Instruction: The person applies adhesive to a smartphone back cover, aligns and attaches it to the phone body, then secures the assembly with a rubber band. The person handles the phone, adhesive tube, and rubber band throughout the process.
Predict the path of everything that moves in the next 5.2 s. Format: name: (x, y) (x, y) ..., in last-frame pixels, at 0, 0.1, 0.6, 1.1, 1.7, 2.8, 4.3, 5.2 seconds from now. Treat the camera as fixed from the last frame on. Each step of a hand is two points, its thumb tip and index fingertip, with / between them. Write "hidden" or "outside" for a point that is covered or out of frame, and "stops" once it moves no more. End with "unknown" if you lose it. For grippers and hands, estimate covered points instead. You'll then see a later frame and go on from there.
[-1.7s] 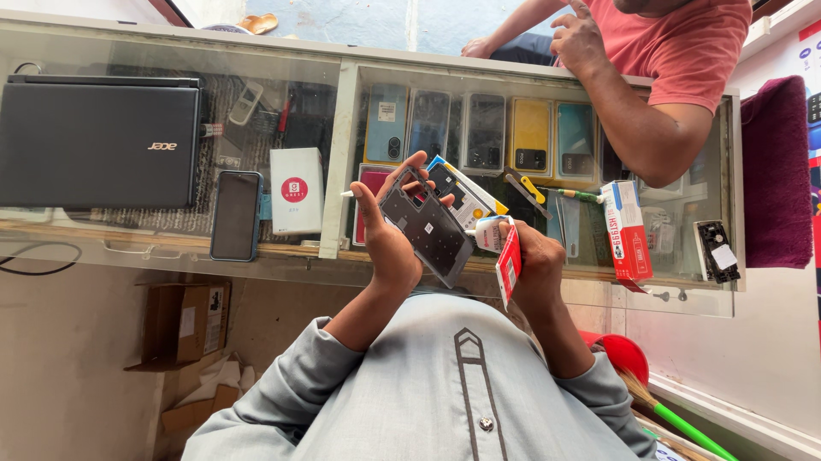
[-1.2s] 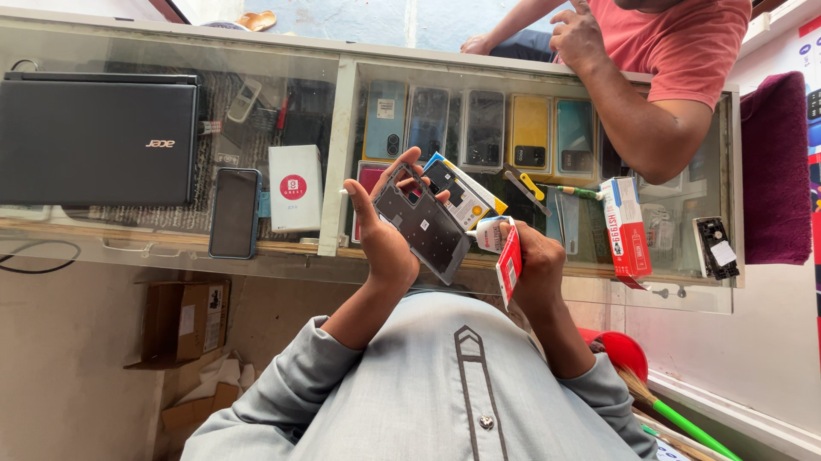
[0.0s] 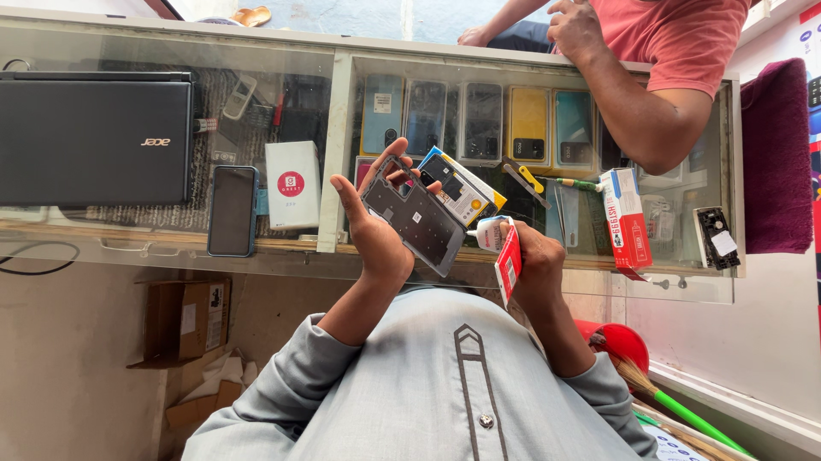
dark smartphone back cover: (413, 218) (413, 218) (409, 214) (428, 230) (442, 243) stops
red and white adhesive tube: (503, 251) (502, 251) (529, 253) (615, 221) (542, 202) (493, 220) (494, 235) (489, 245)
left hand: (329, 180)/(399, 144) (329, 180)/(399, 143) (322, 177)/(390, 143) (346, 176)/(420, 158) (374, 179)/(443, 170) (385, 182)/(447, 173) stops
right hand: (496, 234)/(503, 222) (495, 235)/(502, 221) (508, 230)/(504, 230) (603, 213)/(568, 214) (517, 179)/(478, 182) (485, 192)/(470, 178) (480, 203)/(471, 197) (471, 212)/(458, 204)

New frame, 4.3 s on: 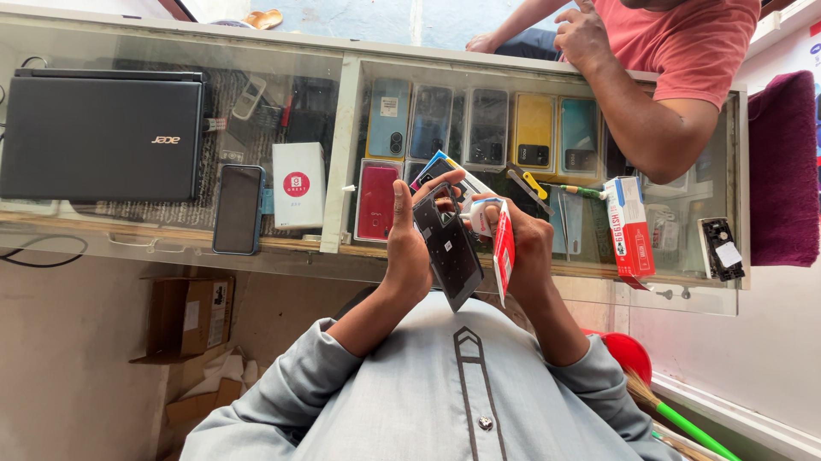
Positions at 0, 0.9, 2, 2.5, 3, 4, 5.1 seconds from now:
red and white adhesive tube: (499, 238) (493, 249) (487, 240) (487, 238) (490, 234) (505, 243) (472, 257)
left hand: (392, 184)/(456, 177) (394, 183)/(455, 176) (399, 183)/(463, 174) (402, 184)/(467, 177) (406, 187)/(464, 179) (384, 186)/(457, 175) (376, 193)/(456, 173)
right hand: (486, 206)/(476, 200) (476, 215)/(464, 207) (469, 209)/(464, 192) (470, 203)/(467, 186) (476, 197)/(466, 183) (475, 208)/(451, 209) (453, 217)/(436, 209)

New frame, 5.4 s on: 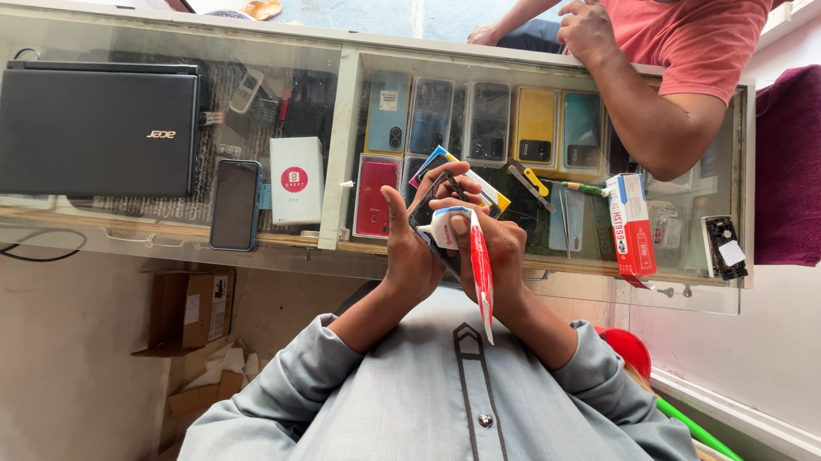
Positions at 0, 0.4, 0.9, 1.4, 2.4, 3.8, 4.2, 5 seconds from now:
dark smartphone back cover: (441, 238) (439, 216) (437, 214) (432, 213) (428, 211) (416, 207) (411, 207) (402, 202)
left hand: (375, 187)/(460, 166) (368, 185)/(456, 164) (360, 186)/(454, 161) (351, 185)/(450, 159) (336, 190)/(427, 152) (307, 198)/(389, 144) (301, 202)/(380, 144) (290, 206)/(366, 145)
right hand: (456, 216)/(438, 203) (452, 219)/(436, 205) (449, 223)/(434, 209) (442, 227)/(435, 212) (441, 247)/(454, 240) (443, 244)/(451, 238) stops

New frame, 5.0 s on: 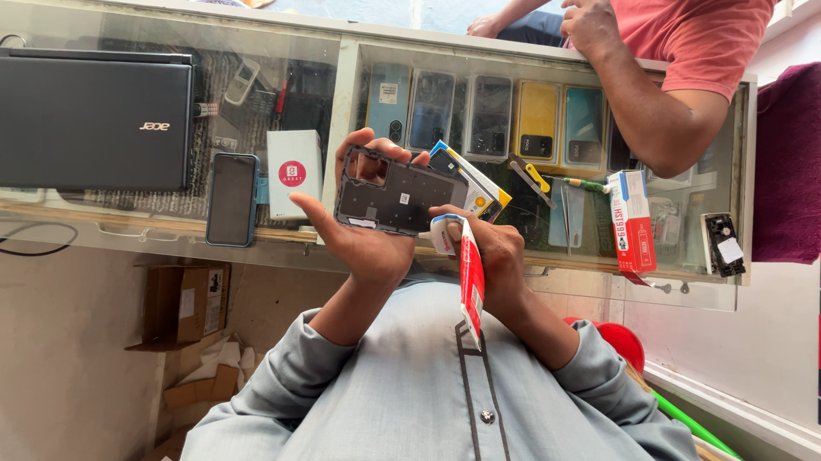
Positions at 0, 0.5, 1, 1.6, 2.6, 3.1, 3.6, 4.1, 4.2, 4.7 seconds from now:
dark smartphone back cover: (402, 196) (395, 194) (389, 191) (383, 191) (379, 191) (377, 191) (382, 194) (439, 249) (446, 251) (376, 182)
red and white adhesive tube: (467, 262) (468, 261) (470, 258) (474, 253) (478, 251) (483, 247) (531, 233) (632, 240) (644, 247) (613, 255)
left hand: (287, 198)/(365, 137) (275, 202)/(357, 140) (269, 207)/(349, 139) (262, 209)/(340, 141) (257, 209)/(332, 138) (253, 208)/(332, 139) (256, 190)/(336, 125) (384, 196)/(464, 207) (397, 200)/(475, 213) (308, 154)/(392, 123)
right hand: (446, 238)/(455, 235) (451, 232)/(451, 226) (453, 225)/(447, 214) (456, 225)/(446, 209) (466, 217)/(454, 206) (467, 223)/(471, 226) (513, 195)/(488, 180) (602, 211)/(566, 200) (616, 218)/(581, 209) (614, 250)/(553, 258)

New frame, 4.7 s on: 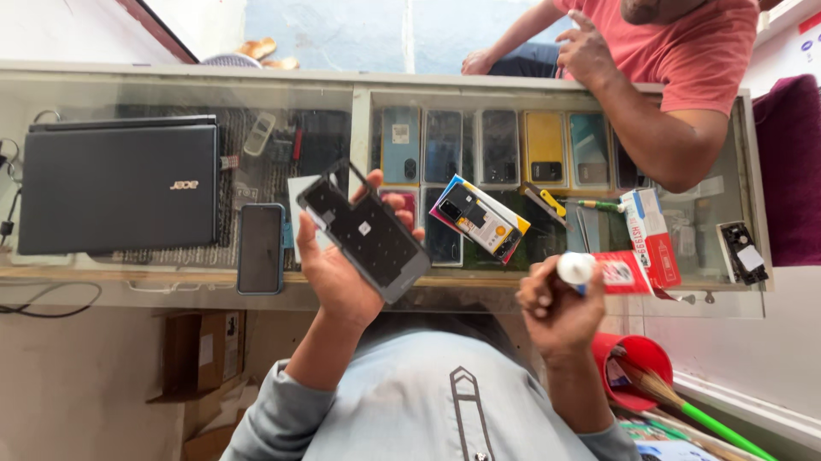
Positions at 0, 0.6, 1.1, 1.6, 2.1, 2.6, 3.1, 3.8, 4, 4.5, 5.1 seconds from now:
dark smartphone back cover: (364, 230) (387, 212) (390, 210) (393, 205) (396, 205) (400, 202) (403, 203) stops
red and white adhesive tube: (605, 273) (588, 233) (533, 267) (526, 270) (522, 263) (523, 259) (524, 253) (522, 249) (523, 247) stops
left hand: (296, 213)/(374, 173) (321, 207)/(387, 158) (325, 214)/(378, 148) (331, 213)/(382, 151) (334, 209)/(388, 148) (339, 206)/(392, 147) (342, 204)/(398, 147) (343, 205)/(401, 147) (343, 203)/(400, 149) (343, 202)/(402, 149) (348, 201)/(407, 150)
right hand: (605, 267)/(548, 281) (537, 226)/(520, 246) (497, 247)/(495, 246) (487, 242)/(484, 262) (487, 235)/(484, 255) (492, 231)/(488, 251) (493, 228)/(491, 250) (495, 226)/(493, 242) (494, 223)/(491, 241) stops

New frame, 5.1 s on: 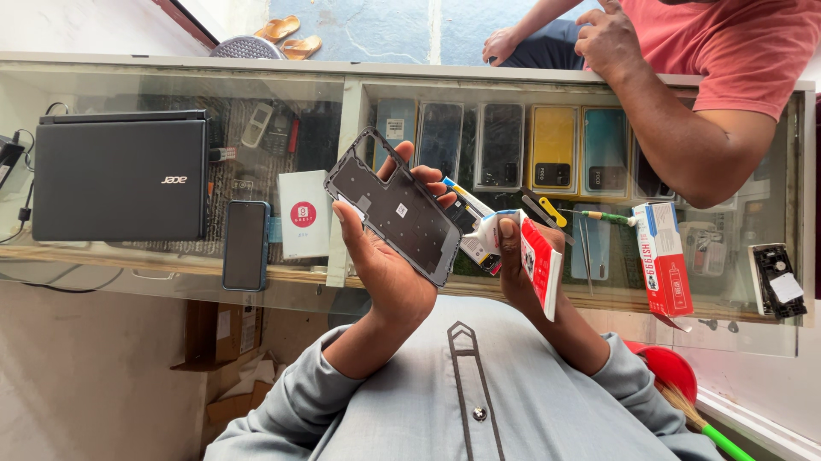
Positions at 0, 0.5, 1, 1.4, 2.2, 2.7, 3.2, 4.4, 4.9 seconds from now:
dark smartphone back cover: (398, 209) (407, 212) (421, 224) (448, 236) (462, 246) (463, 246) (466, 250) (461, 263) (467, 271)
red and white adhesive tube: (526, 252) (630, 214) (649, 219) (623, 206) (576, 251) (547, 245) (541, 245) (661, 196) (744, 188)
left hand: (329, 203)/(401, 150) (336, 188)/(417, 154) (353, 190)/(429, 173) (384, 189)/(461, 186) (414, 191)/(489, 195) (424, 193)/(492, 200) (425, 198)/(494, 203) (422, 192)/(505, 211) (440, 197)/(512, 209)
right hand: (500, 225)/(496, 244) (591, 205)/(550, 220) (621, 189)/(596, 215) (606, 182)/(579, 213) (539, 211)/(540, 201) (526, 201)/(522, 216) (529, 203)/(524, 222) (642, 186)/(609, 232) (730, 201)/(642, 232)

